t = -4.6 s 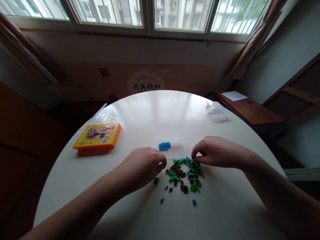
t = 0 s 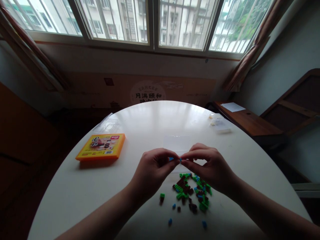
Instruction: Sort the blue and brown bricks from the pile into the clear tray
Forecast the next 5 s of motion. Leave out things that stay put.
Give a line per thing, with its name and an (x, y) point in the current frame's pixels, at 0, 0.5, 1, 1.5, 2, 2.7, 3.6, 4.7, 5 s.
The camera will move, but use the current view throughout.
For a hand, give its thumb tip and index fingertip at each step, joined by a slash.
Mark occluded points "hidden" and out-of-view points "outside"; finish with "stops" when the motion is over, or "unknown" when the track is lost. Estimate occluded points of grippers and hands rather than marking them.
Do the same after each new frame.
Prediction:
small blue brick: (181, 162) (181, 162) (181, 162) (180, 163) (180, 163) (178, 163) (175, 162) stops
small blue brick: (180, 159) (181, 160) (179, 167) stops
left hand: (180, 162)/(179, 162) (175, 158)/(173, 161) (164, 148)/(164, 151) (167, 158)/(163, 159) (167, 157)/(164, 155) stops
right hand: (183, 164)/(180, 161) (184, 162)/(180, 162) (184, 161)/(179, 163) (189, 163)/(180, 166) (183, 162)/(181, 166) (187, 162)/(179, 166) (184, 162)/(175, 165) (190, 164)/(182, 168) (190, 166)/(180, 170)

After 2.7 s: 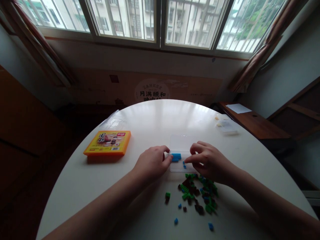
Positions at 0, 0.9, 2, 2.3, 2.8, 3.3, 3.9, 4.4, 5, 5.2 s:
small blue brick: (185, 167) (185, 167) (185, 167) (185, 167) (184, 164) (183, 162) stops

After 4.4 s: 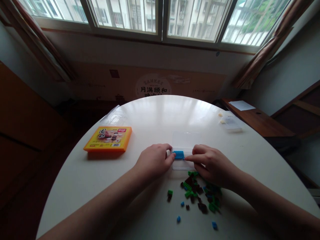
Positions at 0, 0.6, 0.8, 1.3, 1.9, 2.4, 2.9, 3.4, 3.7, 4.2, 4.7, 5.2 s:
left hand: (175, 154)/(172, 152) (175, 155)/(173, 152) (175, 154)/(173, 152) (174, 154)/(173, 153) (174, 154)/(173, 153) (175, 154)/(173, 152) (181, 160)/(175, 162) (183, 190)/(187, 196) (183, 188)/(197, 192) (180, 187)/(194, 195) (182, 190)/(192, 197) (182, 178)/(191, 182)
right hand: (195, 163)/(183, 161) (194, 163)/(185, 163) (194, 163)/(184, 163) (193, 162)/(186, 164) (192, 162)/(185, 163) (205, 156)/(195, 156) (231, 190)/(229, 200) (243, 197)/(231, 200) (234, 182)/(221, 181) (230, 189)/(224, 200) (229, 198)/(223, 209) (226, 192)/(226, 203)

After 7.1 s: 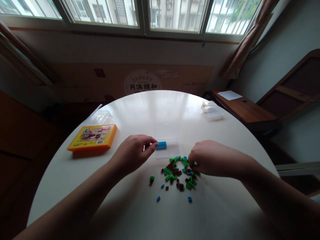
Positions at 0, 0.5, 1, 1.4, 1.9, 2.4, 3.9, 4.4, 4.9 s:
small blue brick: hidden hidden (188, 159) (175, 146) (171, 149) stops
left hand: (157, 145)/(157, 147) (156, 144)/(156, 147) (154, 143)/(154, 145) stops
right hand: (197, 165)/(200, 171) (196, 167)/(200, 172) (193, 161)/(196, 167) (178, 147)/(176, 150) (173, 147)/(173, 149) (199, 173)/(194, 181) (186, 176)/(187, 180) (187, 174)/(187, 179) (185, 175)/(186, 181)

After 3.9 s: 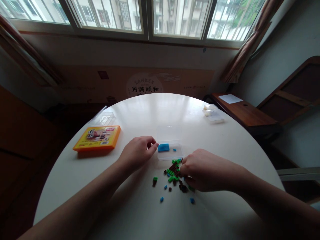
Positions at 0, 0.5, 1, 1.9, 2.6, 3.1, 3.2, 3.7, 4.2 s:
right hand: (189, 177)/(190, 181) (190, 175)/(190, 180) (188, 177)/(189, 182) (177, 151)/(176, 153) (176, 146)/(176, 148) (176, 149)/(175, 150) (176, 148)/(175, 150) (177, 145)/(176, 147) (176, 145)/(175, 146)

